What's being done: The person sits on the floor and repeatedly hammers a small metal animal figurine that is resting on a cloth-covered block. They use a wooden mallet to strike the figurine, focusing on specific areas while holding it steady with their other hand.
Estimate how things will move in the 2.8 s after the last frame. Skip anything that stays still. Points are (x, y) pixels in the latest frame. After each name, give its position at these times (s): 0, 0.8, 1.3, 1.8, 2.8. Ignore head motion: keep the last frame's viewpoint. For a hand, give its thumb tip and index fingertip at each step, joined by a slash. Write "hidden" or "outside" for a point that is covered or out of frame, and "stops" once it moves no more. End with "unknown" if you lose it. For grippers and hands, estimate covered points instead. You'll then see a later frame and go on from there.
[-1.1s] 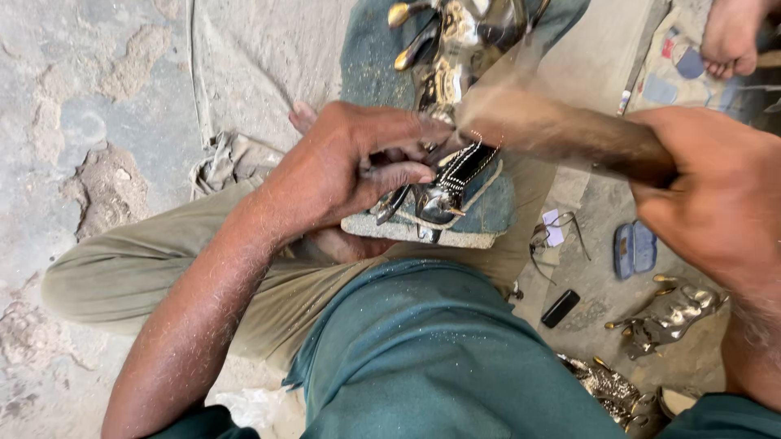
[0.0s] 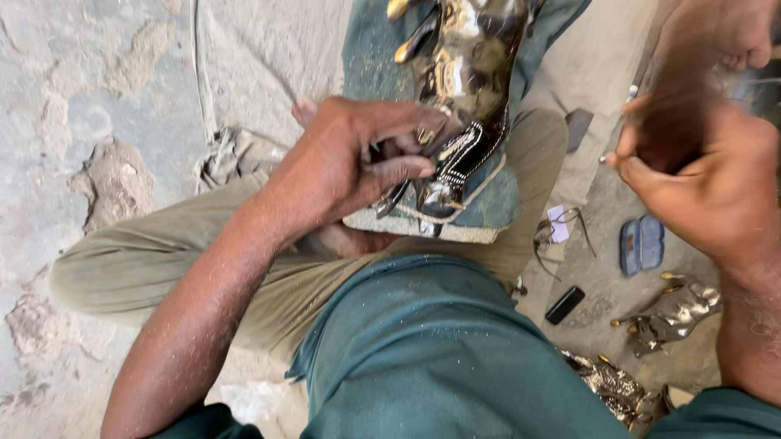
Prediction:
wooden mallet stick: (677, 107) (572, 97) (566, 100) (716, 199) (655, 23)
small metal punch: (445, 134) (433, 134) (429, 137) (387, 75) (448, 78)
left hand: (431, 166)/(447, 111) (426, 173)/(438, 117) (422, 178)/(430, 123) (405, 129)/(398, 65) (434, 118)/(456, 56)
right hand: (628, 145)/(639, 105) (620, 136)/(608, 111) (621, 133)/(619, 92) (604, 190)/(654, 160) (704, 98)/(699, 49)

